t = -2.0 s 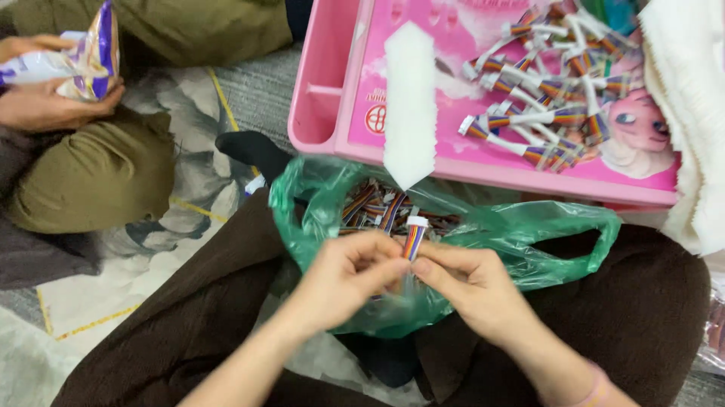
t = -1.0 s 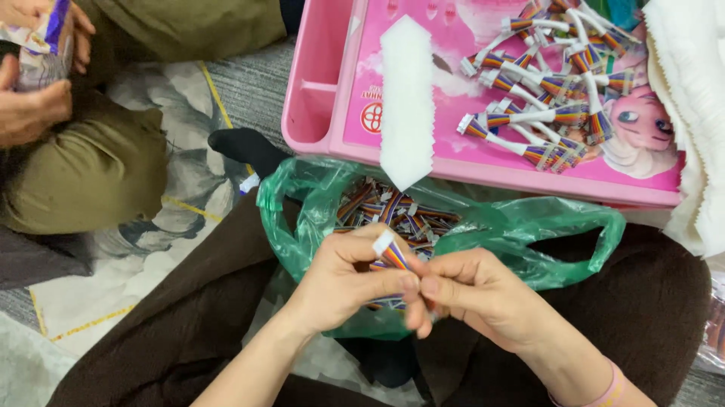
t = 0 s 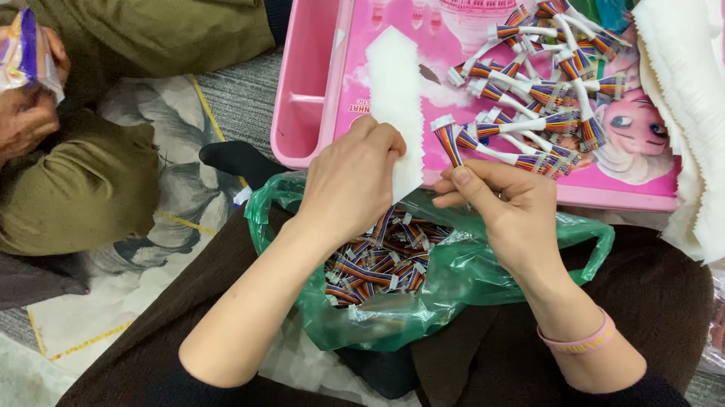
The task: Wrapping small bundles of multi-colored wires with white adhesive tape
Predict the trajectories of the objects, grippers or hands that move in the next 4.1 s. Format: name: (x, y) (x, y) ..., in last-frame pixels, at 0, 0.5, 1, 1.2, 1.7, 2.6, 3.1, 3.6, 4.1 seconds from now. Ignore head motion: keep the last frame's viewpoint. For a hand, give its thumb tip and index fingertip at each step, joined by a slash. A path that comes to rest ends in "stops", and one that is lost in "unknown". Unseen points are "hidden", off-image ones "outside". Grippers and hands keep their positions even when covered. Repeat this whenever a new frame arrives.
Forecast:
multi-colored wire bundle with white connectors: (457, 162) (454, 162) (455, 163) (452, 163) (440, 213) (404, 225) (388, 271) (434, 286) (396, 285)
small white tape piece: hidden hidden hidden (422, 253) (414, 244) (404, 236) (404, 255) (432, 290) (396, 285)
left hand: (391, 155)/(393, 154) (394, 157)/(391, 158) (395, 174)/(392, 174) (398, 264)/(395, 265) (398, 253)/(391, 225) (414, 227)/(402, 230) (398, 300)/(410, 280) (397, 306)/(411, 296) (392, 297)/(390, 289)
right hand: (459, 175)/(447, 167) (456, 177)/(445, 168) (458, 167)/(447, 167) (455, 176)/(443, 169) (450, 231)/(430, 223) (429, 260)/(423, 245) (434, 289)/(420, 282) (431, 298)/(421, 279) (428, 292)/(415, 280)

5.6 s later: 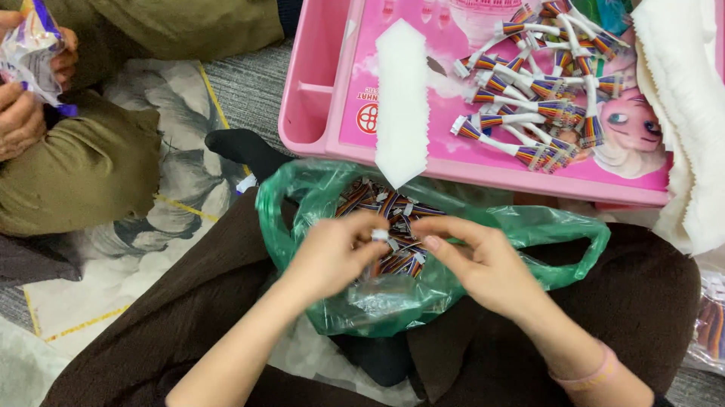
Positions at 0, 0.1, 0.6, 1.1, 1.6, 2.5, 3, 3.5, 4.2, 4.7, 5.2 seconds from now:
multi-colored wire bundle with white connectors: (375, 258) (392, 262) (400, 258) (416, 281) (485, 165) (484, 159) (484, 162) (483, 163) (446, 216) (427, 226) (423, 241)
left hand: (378, 254)/(384, 233) (387, 242)/(394, 216) (396, 236)/(408, 210) (409, 283)/(411, 280) (383, 166)/(392, 154) (393, 142)/(397, 144) (394, 150)/(400, 148) (402, 154)/(400, 156) (405, 241)/(401, 218) (426, 234)/(412, 238) (403, 219)/(393, 222)
right hand: (427, 249)/(414, 233) (416, 247)/(400, 231) (410, 271)/(400, 290) (429, 291)/(409, 301) (487, 184)/(471, 182) (491, 170)/(475, 170) (490, 165)/(473, 169) (489, 167)/(472, 170) (458, 232)/(439, 228) (441, 252)/(420, 229) (443, 259)/(442, 247)

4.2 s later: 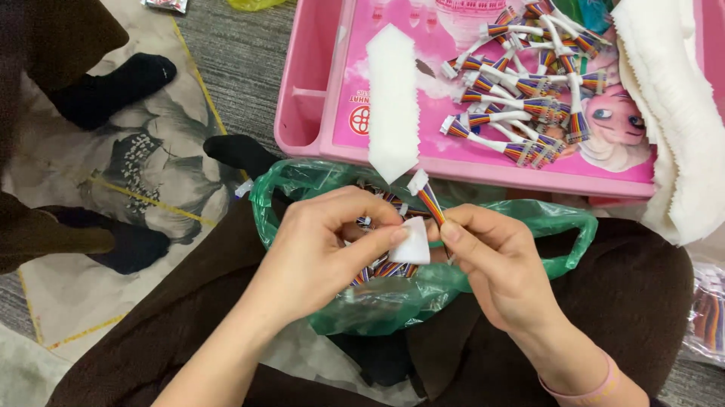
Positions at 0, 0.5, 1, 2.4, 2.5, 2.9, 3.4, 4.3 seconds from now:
multi-colored wire bundle with white connectors: (437, 215) (417, 224) (415, 240) (403, 271) (413, 272) (410, 281) (421, 296) hidden
small white tape piece: (410, 241) (411, 236) (408, 241) (403, 270) (413, 272) (410, 281) (421, 296) hidden
left hand: (396, 240)/(392, 218) (416, 232)/(403, 237) (395, 219)/(385, 222) (399, 278)/(402, 266) (393, 278)/(401, 266) (400, 282)/(392, 283) (424, 303)/(417, 291) (361, 245)/(353, 226)
right hand: (449, 230)/(431, 227) (433, 250)/(412, 228) (435, 257)/(433, 245) (432, 278)/(421, 269) (428, 288)/(419, 269) (430, 291)/(415, 270) (433, 302)/(425, 304) (428, 282)/(429, 281)

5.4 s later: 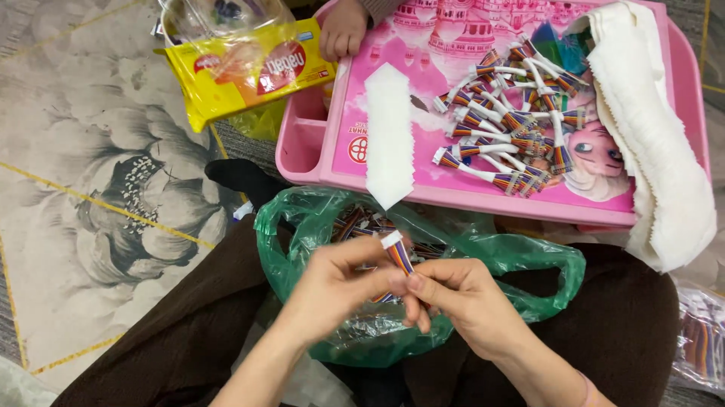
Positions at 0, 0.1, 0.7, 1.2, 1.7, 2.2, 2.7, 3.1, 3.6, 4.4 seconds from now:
multi-colored wire bundle with white connectors: (409, 272) (411, 275) (464, 187) (461, 185) (456, 187) (459, 187) (458, 187) (459, 187) (455, 187) (447, 237)
left hand: (400, 277)/(410, 260) (404, 284)/(415, 272) (382, 197)/(390, 187) (387, 163)/(399, 165) (386, 164)/(398, 165) (383, 167)/(395, 166) (390, 164)/(401, 163) (392, 162)/(403, 166) (393, 170)/(397, 163) (400, 263)/(389, 222)
right hand: (411, 283)/(400, 299) (415, 286)/(401, 303) (464, 207)/(450, 207) (461, 191)/(453, 195) (459, 194)/(450, 198) (461, 192)/(452, 198) (461, 193)/(452, 199) (461, 193)/(451, 197) (458, 193)/(447, 197) (458, 244)/(438, 245)

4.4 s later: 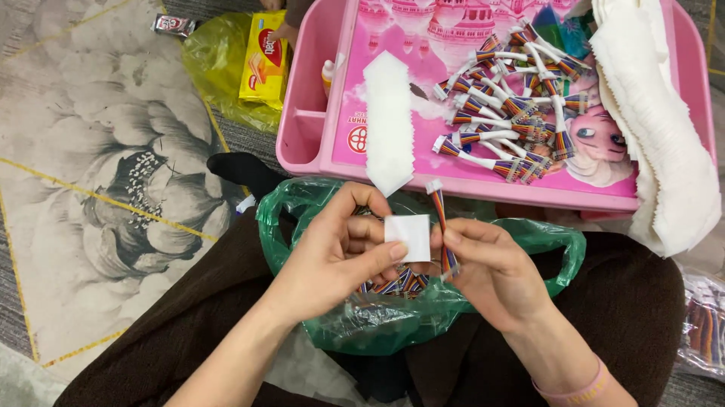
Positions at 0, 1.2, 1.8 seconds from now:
multi-colored wire bundle with white connectors: (443, 230) (419, 233) (411, 252)
left hand: (398, 254)/(386, 215) (416, 247)/(405, 248) (383, 269)/(396, 263)
right hand: (454, 236)/(434, 237) (438, 267)/(415, 245) (433, 271)/(431, 260)

